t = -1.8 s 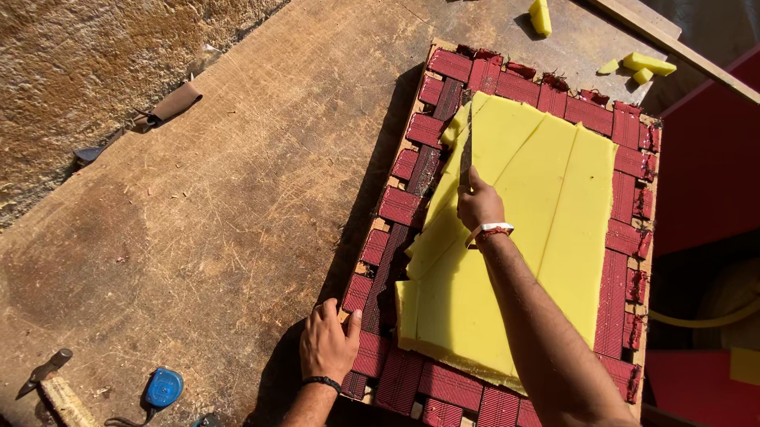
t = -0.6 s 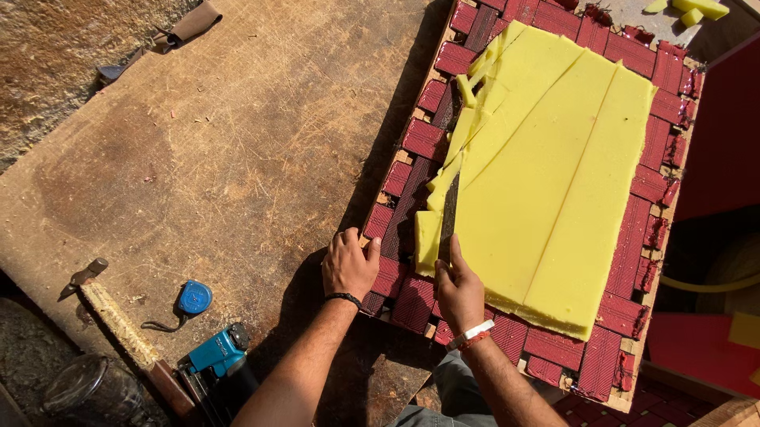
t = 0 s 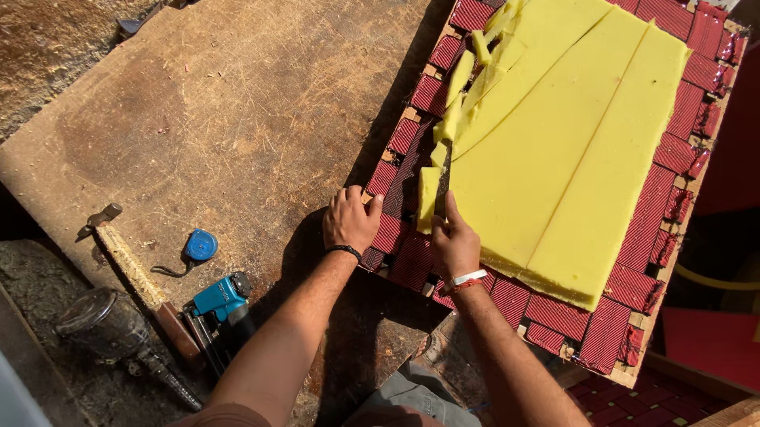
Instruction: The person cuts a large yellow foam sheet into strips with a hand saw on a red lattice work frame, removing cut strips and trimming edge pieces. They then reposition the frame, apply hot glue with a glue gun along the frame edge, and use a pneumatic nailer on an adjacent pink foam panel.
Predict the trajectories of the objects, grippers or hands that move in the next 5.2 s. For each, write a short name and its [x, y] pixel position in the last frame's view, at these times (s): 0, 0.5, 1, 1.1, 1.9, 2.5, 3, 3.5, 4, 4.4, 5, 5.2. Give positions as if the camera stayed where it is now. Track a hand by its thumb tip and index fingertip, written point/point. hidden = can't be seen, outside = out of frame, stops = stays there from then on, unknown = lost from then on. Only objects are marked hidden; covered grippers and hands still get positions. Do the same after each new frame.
metal saw blade: [444, 184] [424, 229] [465, 203] [482, 222] [537, 241] [530, 262] [556, 252] [548, 215] [547, 235] [551, 232] [559, 228] [560, 224]
thin yellow foam trimming: [427, 199] [427, 199] [427, 199] [427, 199] outside hidden hidden hidden hidden hidden hidden hidden
thin yellow foam trimming: [457, 89] [457, 89] [457, 89] [457, 89] [457, 89] [496, 104] outside hidden hidden hidden hidden hidden
bunch of small yellow foam trimmings: [481, 47] [481, 47] [481, 47] [481, 47] [481, 47] [481, 47] [481, 47] [481, 47] [499, 35] [490, 50] stops
left hand: [380, 194]/[359, 191] [361, 178]/[356, 182] [358, 175]/[354, 178] [368, 179]/[362, 180] [611, 147]/[607, 102] [486, 102]/[482, 97] [579, 160]/[585, 135] [457, 81]/[473, 27] [463, 70]/[494, 35] [491, 45]/[486, 24] [480, 34]/[482, 34] [465, 43]/[471, 44]
right hand: [432, 240]/[449, 208] [414, 272]/[432, 234] [447, 281]/[475, 246] [466, 295]/[495, 261] [501, 307]/[528, 282] [502, 318]/[528, 293] [534, 317]/[555, 288] [543, 276]/[555, 256] [542, 297]/[557, 278] [547, 291]/[562, 278] [553, 290]/[567, 275] [547, 286]/[566, 269]

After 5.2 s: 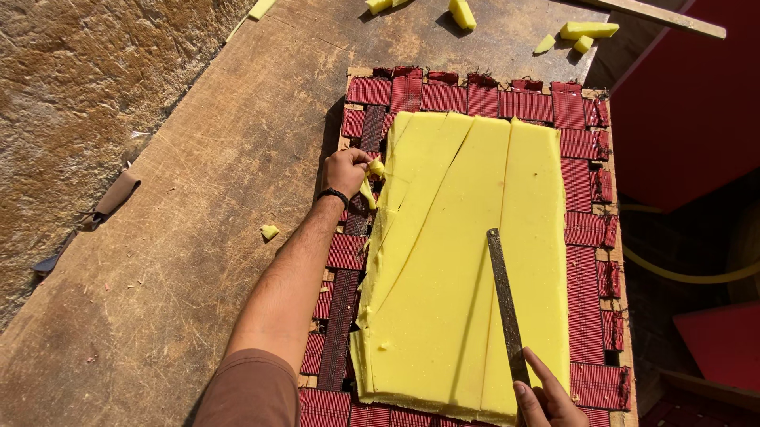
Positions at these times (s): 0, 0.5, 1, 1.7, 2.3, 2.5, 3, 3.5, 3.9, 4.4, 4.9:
metal saw blade: [506, 306] [488, 290] [512, 295] [560, 321] outside outside outside [652, 307] [600, 282] [501, 208] [427, 231]
red webbed wooden frame with yellow foam pad: [468, 259] [468, 259] [468, 259] [468, 259] [468, 259] [468, 259] [445, 246] [445, 248] [401, 224] [375, 212] [335, 234]
bunch of small yellow foam trimmings: [372, 180] [367, 193] [346, 215] [332, 266] [607, 272] outside hidden hidden hidden hidden hidden
left hand: [364, 162]/[369, 162] [366, 202]/[366, 189] [343, 212]/[342, 187] [316, 256]/[320, 243] [550, 233]/[554, 220] [714, 351]/[681, 269] [552, 343]/[550, 337] [587, 394]/[581, 340] [509, 377]/[515, 340] [477, 352]/[458, 330] [398, 395]/[387, 414]
right hand: [514, 381]/[528, 352] [498, 372]/[507, 343] [524, 377]/[524, 346] [580, 410]/[571, 380] outside outside outside [644, 386]/[628, 353] [611, 377]/[601, 356] [524, 268]/[527, 264] [467, 284]/[471, 283]

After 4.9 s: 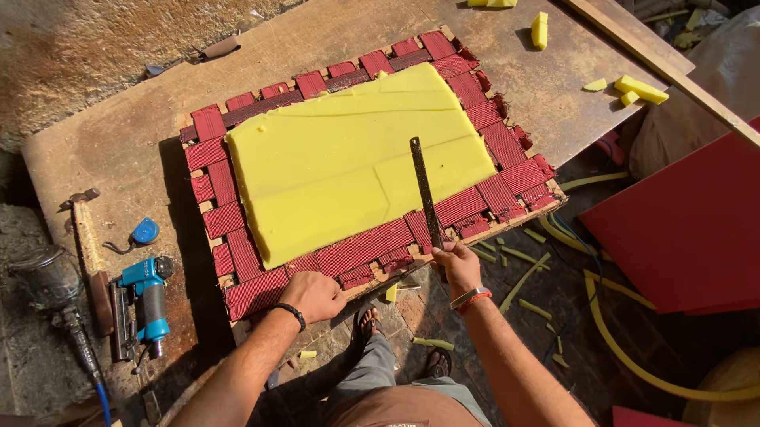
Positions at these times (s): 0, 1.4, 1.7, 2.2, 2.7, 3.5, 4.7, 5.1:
metal saw blade: [425, 193] [635, 207] [576, 127] [618, 97] outside [638, 156] [565, 112] [482, 82]
red webbed wooden frame with yellow foam pad: [356, 166] [316, 184] [316, 184] [316, 184] [316, 184] [316, 184] [303, 198] [305, 188]
long yellow foam offcut: [642, 89] [642, 89] [642, 89] outside hidden hidden hidden hidden
jagged yellow foam offcut: [492, 2] [492, 2] [492, 2] [492, 2] outside [727, 78] hidden hidden
left hand: [339, 295]/[324, 304] [489, 235]/[481, 236] [518, 193]/[514, 195] [500, 154]/[496, 152] [491, 144]/[484, 134] [484, 145]/[479, 144] [456, 130]/[455, 138] [434, 132]/[435, 134]
right hand: [434, 250]/[438, 251] [621, 263]/[614, 250] [583, 157]/[579, 162] [581, 132]/[577, 133] [486, 15]/[482, 13] [591, 148]/[583, 148] [552, 149]/[547, 149] [493, 124]/[492, 126]

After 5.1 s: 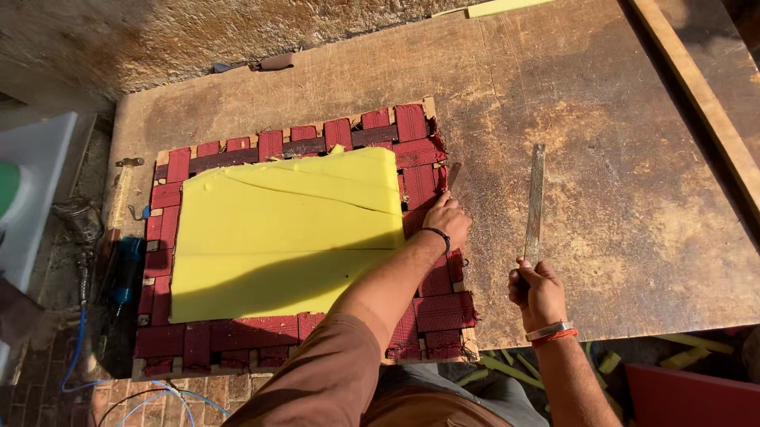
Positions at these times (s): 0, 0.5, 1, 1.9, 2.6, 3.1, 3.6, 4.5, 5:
metal saw blade: [534, 204] [607, 237] [577, 288] [338, 351] [141, 424] [82, 364] [110, 347] hidden hidden
long wooden slat: [701, 95] [701, 95] [747, 173] [399, 189] [125, 294] [90, 278] [99, 291] [99, 291] hidden
left hand: [454, 233]/[458, 233] [614, 303]/[614, 305] [565, 345]/[571, 352] [374, 417]/[380, 415] outside outside [107, 393]/[122, 389] [177, 385]/[168, 372] outside
right hand: [523, 261]/[520, 263] [593, 315]/[585, 313] outside [400, 359]/[405, 361] [167, 411]/[177, 418] [90, 385]/[113, 375] [151, 355]/[160, 349] outside outside

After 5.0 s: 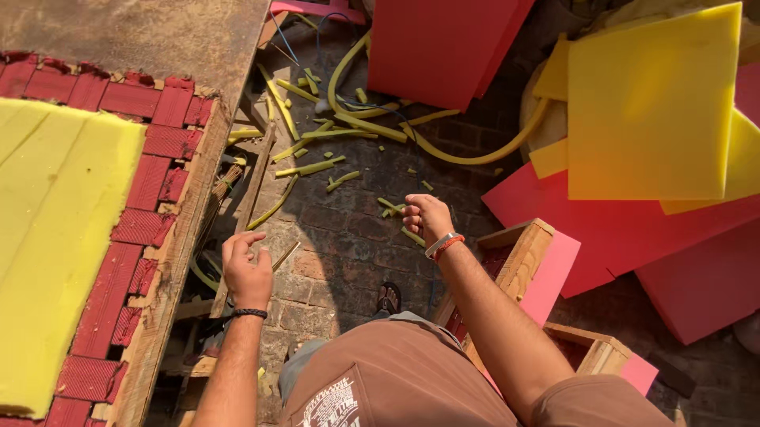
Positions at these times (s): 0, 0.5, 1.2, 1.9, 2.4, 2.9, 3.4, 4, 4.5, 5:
thick pink foam slab: [612, 231] [612, 231] [612, 231] [612, 231] [612, 231] [612, 231] [612, 231] [612, 231] [612, 231] [633, 216]
pair of yellow foam sheets: [651, 107] [651, 107] [651, 107] [651, 107] [636, 142] [647, 139] [747, 69] stops
long flat yellow foam piece: [549, 158] [549, 158] [549, 158] [549, 158] [549, 158] [549, 158] [549, 158] [612, 163] [600, 146] [593, 116]
left hand: [263, 247]/[261, 235] [367, 167]/[372, 162] [488, 152]/[494, 154] [622, 139]/[637, 137] [681, 148]/[716, 137] [710, 106]/[711, 102] [706, 131]/[723, 134] [619, 147]/[627, 156] [615, 166]/[618, 175] [634, 150]/[640, 141]
right hand: [411, 197]/[409, 198] [495, 219]/[491, 221] [567, 262]/[560, 262] [705, 213]/[701, 215] [695, 197]/[687, 199] [678, 195]/[668, 195] [679, 184]/[667, 185] [628, 203]/[619, 204] stops

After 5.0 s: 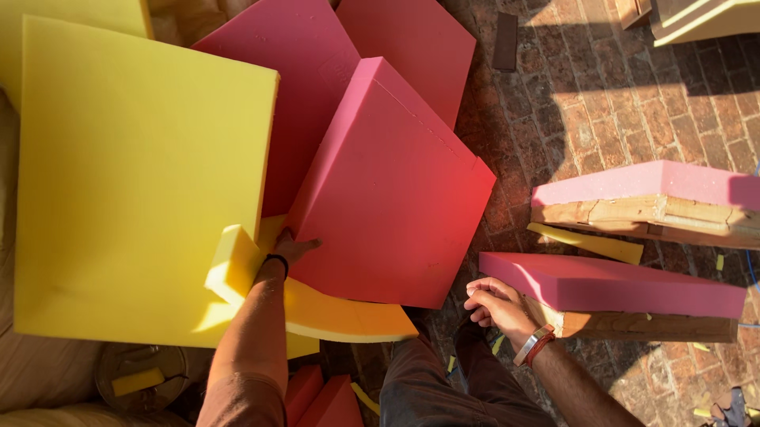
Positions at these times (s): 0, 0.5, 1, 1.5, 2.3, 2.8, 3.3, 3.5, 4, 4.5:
thick pink foam slab: [386, 190] [421, 201] [536, 233] [599, 201] outside outside outside outside outside outside
long flat yellow foam piece: [303, 306] [325, 297] [325, 297] [325, 297] hidden hidden hidden hidden hidden hidden
left hand: [321, 238]/[289, 223] [372, 287]/[330, 252] [542, 315]/[499, 252] [561, 224]/[513, 183] unknown
right hand: [475, 292]/[470, 292] [497, 291]/[491, 289] [551, 245]/[554, 234] [550, 266]/[532, 266] outside outside outside outside outside outside

